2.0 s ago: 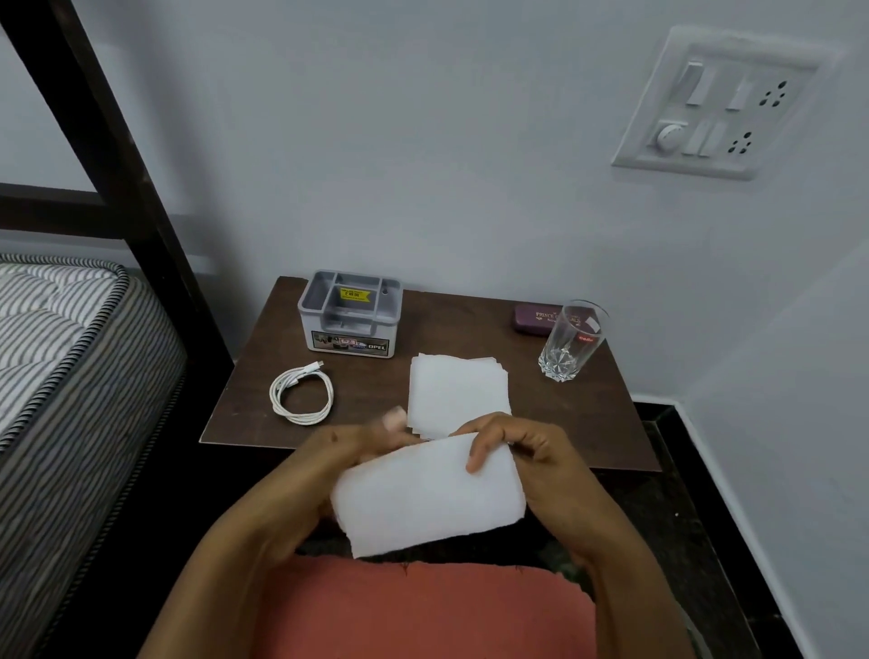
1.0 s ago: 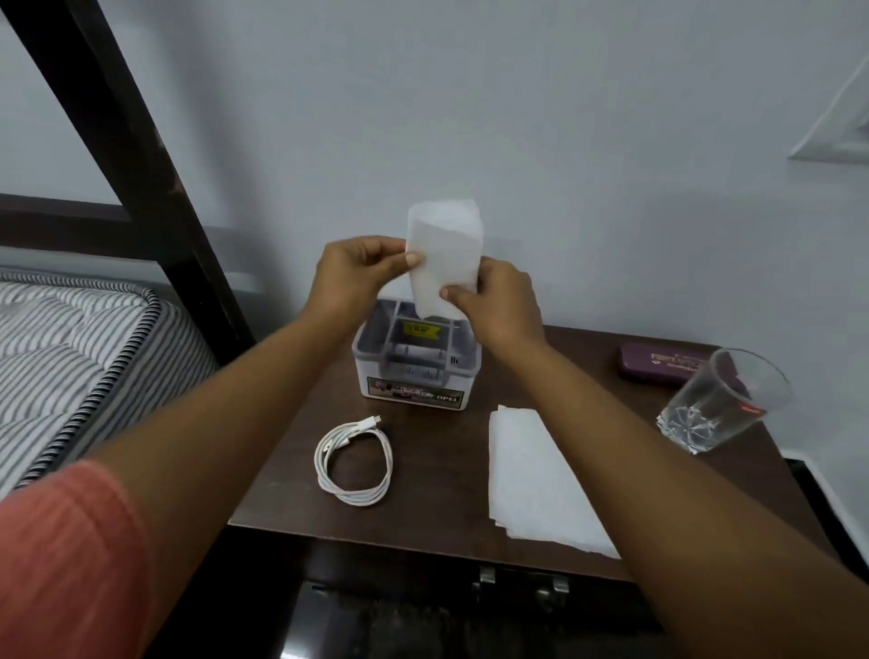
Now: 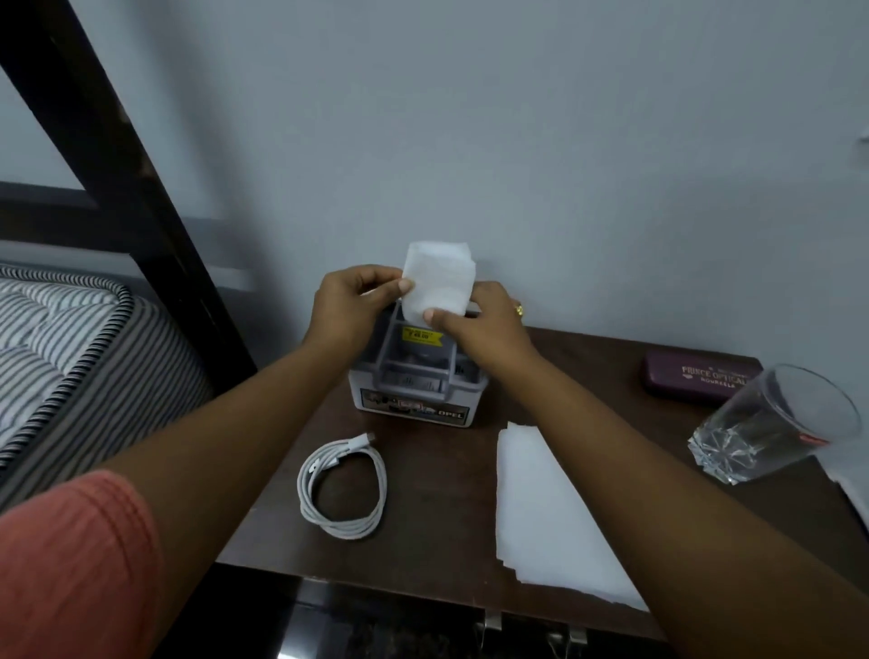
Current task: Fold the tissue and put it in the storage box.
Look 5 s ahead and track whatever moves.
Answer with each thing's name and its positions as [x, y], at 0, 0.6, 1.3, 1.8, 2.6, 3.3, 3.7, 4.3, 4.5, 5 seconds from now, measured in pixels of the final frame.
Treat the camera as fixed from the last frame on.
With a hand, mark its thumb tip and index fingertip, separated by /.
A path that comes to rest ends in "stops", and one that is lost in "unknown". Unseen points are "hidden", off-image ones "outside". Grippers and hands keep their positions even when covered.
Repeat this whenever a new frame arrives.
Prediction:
white tissue: [553, 516] [553, 516] [553, 516] [553, 516] [585, 510] [588, 502] stops
left hand: [409, 281]/[413, 278] [406, 280]/[406, 283] [407, 292]/[404, 292] [375, 285]/[374, 278] [487, 506]/[522, 550] [501, 549]/[510, 572] [518, 545]/[516, 573] [522, 546]/[517, 569] [524, 550]/[520, 571] [508, 530]/[511, 566]
right hand: [412, 301]/[436, 292] [431, 297]/[447, 297] [435, 302]/[449, 292] [518, 282]/[517, 278] [513, 557]/[518, 529] [560, 520]/[551, 529] [559, 519]/[552, 534] [559, 519]/[553, 532] [559, 519]/[550, 531] [562, 520]/[550, 525]

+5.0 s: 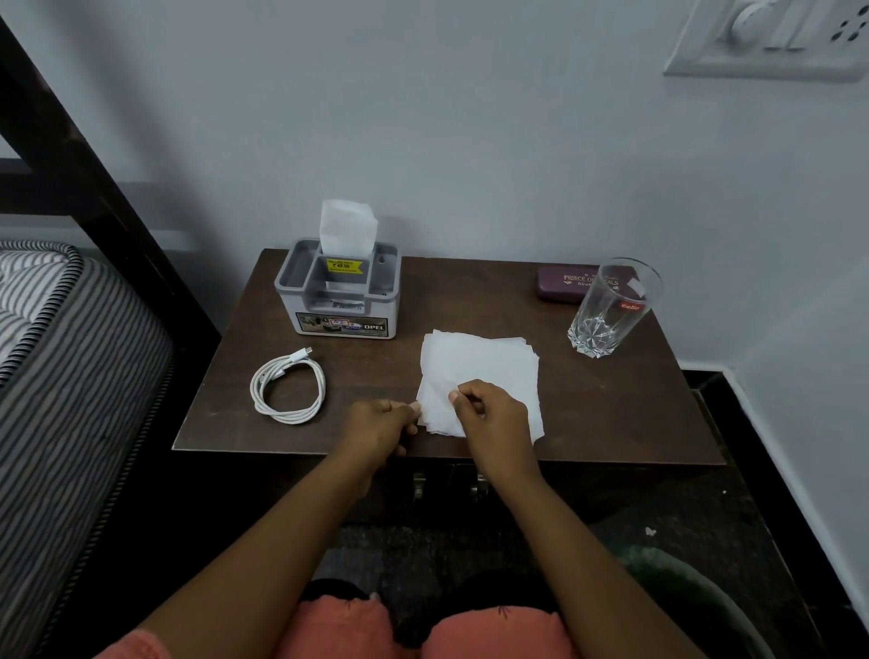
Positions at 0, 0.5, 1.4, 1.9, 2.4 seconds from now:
left hand: [418, 401]/[418, 422] [425, 405]/[420, 426] [422, 403]/[424, 421] [410, 370]/[423, 398] [467, 366]/[456, 369]
right hand: [458, 388]/[452, 396] [457, 387]/[453, 391] [442, 400]/[438, 403] [469, 388]/[460, 389] [496, 394]/[484, 396]

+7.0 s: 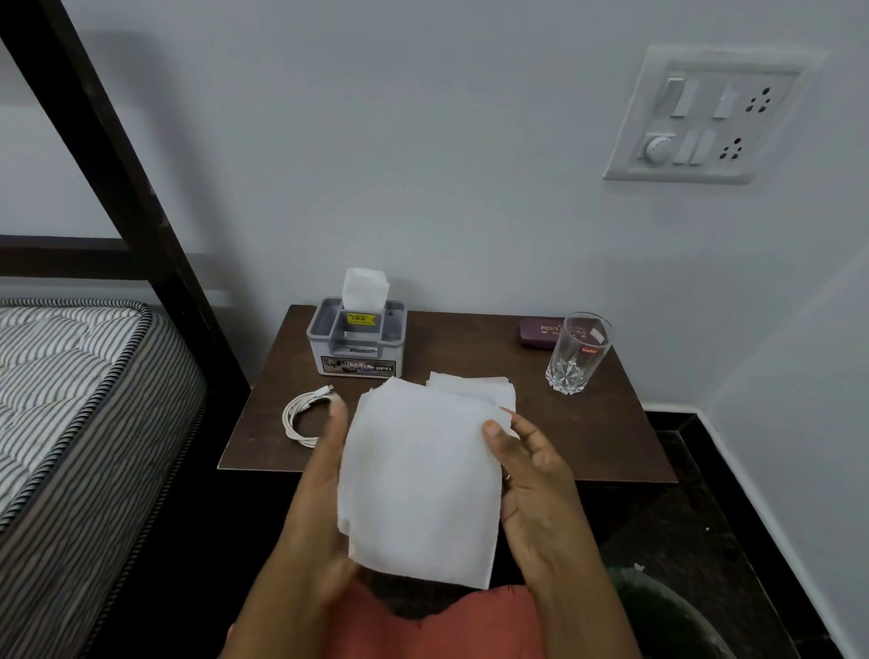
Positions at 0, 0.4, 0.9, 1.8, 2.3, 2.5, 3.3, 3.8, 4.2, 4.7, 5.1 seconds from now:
white tissue: [424, 481] [438, 480] [436, 480] [429, 465] [421, 503] [392, 438] [359, 270] [351, 292] [357, 303] stops
left hand: [357, 385]/[426, 403] [414, 438]/[421, 447] [399, 434]/[413, 434] [396, 461]/[394, 457] [426, 484]/[429, 475] [395, 423]/[406, 412] [350, 254]/[349, 254] [345, 279]/[342, 277] [355, 298]/[351, 290] [349, 297]/[342, 300] [351, 296]/[343, 299]
right hand: [481, 425]/[488, 406] [485, 420]/[492, 409] [465, 446]/[484, 402] [473, 451]/[467, 451] [425, 430]/[427, 427] [410, 377]/[409, 369] [369, 299]/[375, 288] [355, 315]/[364, 297] [355, 317]/[371, 302] [366, 310]/[375, 306] [367, 307]/[380, 308]

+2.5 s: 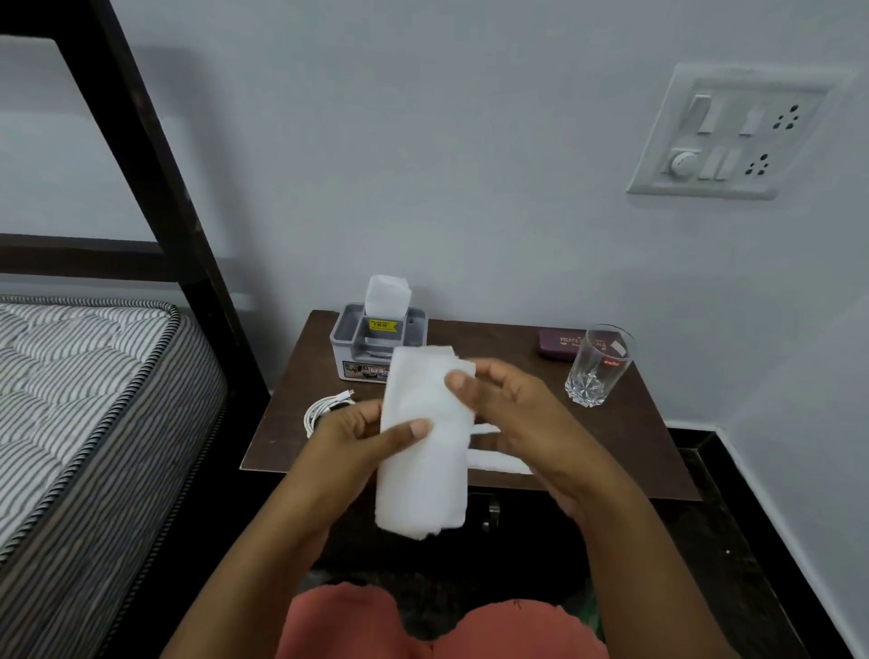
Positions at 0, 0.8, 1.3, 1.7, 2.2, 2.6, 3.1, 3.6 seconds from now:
white tissue: [425, 442] [386, 277] [376, 299] [381, 309] stops
left hand: [425, 427]/[435, 418] [377, 261]/[375, 261] [369, 285]/[366, 284] [378, 304]/[374, 297] [372, 303]/[364, 306] [373, 302]/[366, 305] [372, 291]/[367, 300] [364, 313]/[365, 319]
right hand: [444, 382]/[439, 374] [392, 306]/[398, 295] [378, 321]/[387, 303] [378, 323]/[393, 309] [388, 317]/[397, 313] [390, 314]/[402, 315] [398, 295]/[406, 300] [498, 320]/[498, 326]

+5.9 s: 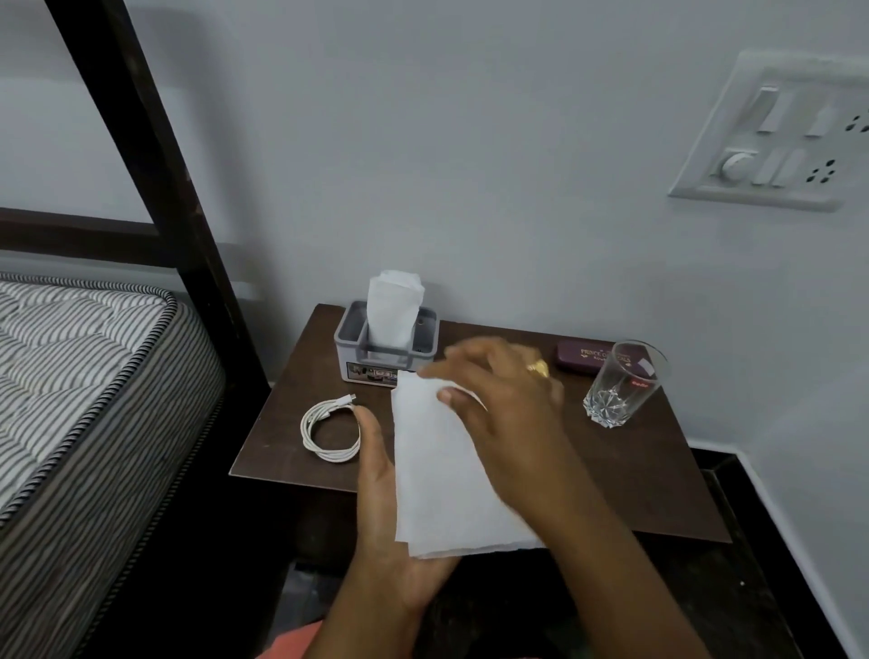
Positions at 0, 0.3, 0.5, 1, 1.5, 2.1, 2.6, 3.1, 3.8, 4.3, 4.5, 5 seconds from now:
white tissue: [455, 469] [474, 474] [477, 478] [470, 464] [462, 451] [492, 456] [486, 465] [481, 470] [434, 425] [421, 426] [406, 359] [382, 305]
right hand: [439, 379]/[413, 362] [406, 377]/[388, 388] [400, 392]/[393, 397] [401, 362]/[398, 372] [446, 340]/[442, 337] [527, 434]/[517, 431] [508, 468]/[509, 420] [523, 453]/[517, 450] [424, 498]/[449, 468] [426, 443]/[419, 436] [413, 393]/[414, 377] [396, 333]/[400, 305]

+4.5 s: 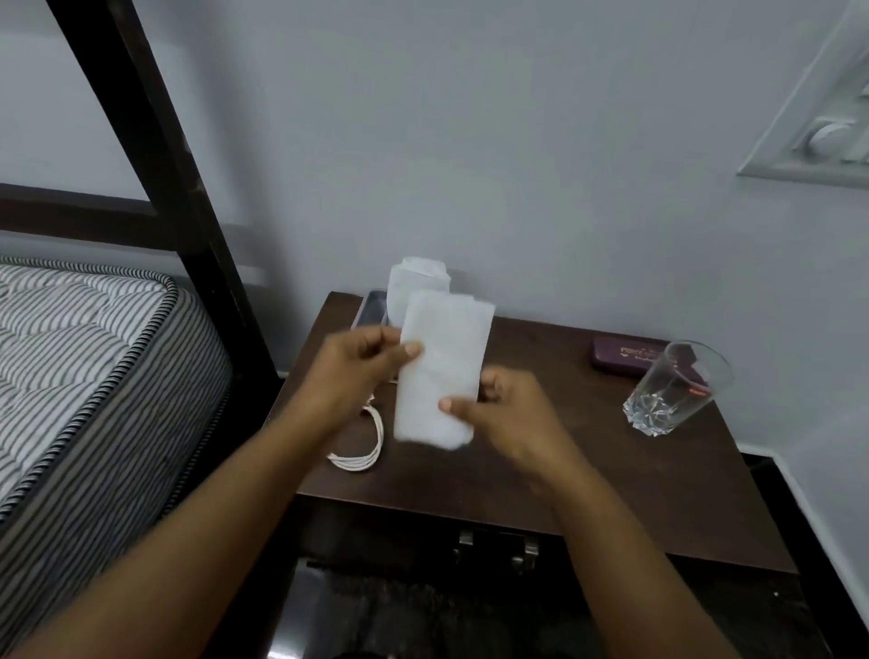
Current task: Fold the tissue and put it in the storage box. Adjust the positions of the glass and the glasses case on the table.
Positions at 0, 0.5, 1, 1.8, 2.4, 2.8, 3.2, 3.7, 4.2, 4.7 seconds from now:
white tissue: [443, 368] [407, 300] [398, 308] [409, 328] [410, 326] [415, 318] stops
gray plastic storage box: [373, 315] [373, 315] [373, 315] [373, 315] [373, 315] [406, 352] [409, 340] [409, 333] stops
coiled white cable: [356, 439] [356, 439] [356, 439] [356, 439] [356, 439] [356, 439] [356, 439] [356, 439] [351, 434] [381, 413]
left hand: [417, 348]/[424, 352] [391, 280]/[393, 277] [392, 287]/[394, 281] [395, 315]/[390, 311] [393, 304]/[393, 300] [357, 310]/[356, 304] [363, 310]/[382, 319] [317, 379]/[317, 371] [376, 484]/[331, 426] [370, 459]/[362, 383]
right hand: [443, 402]/[443, 383] [419, 328]/[424, 296] [410, 348]/[416, 275] [409, 331]/[425, 299] [415, 327]/[434, 295] [459, 329]/[475, 314] [455, 324]/[447, 323] [427, 395]/[450, 381] [372, 423]/[374, 387] [387, 426]/[408, 389]

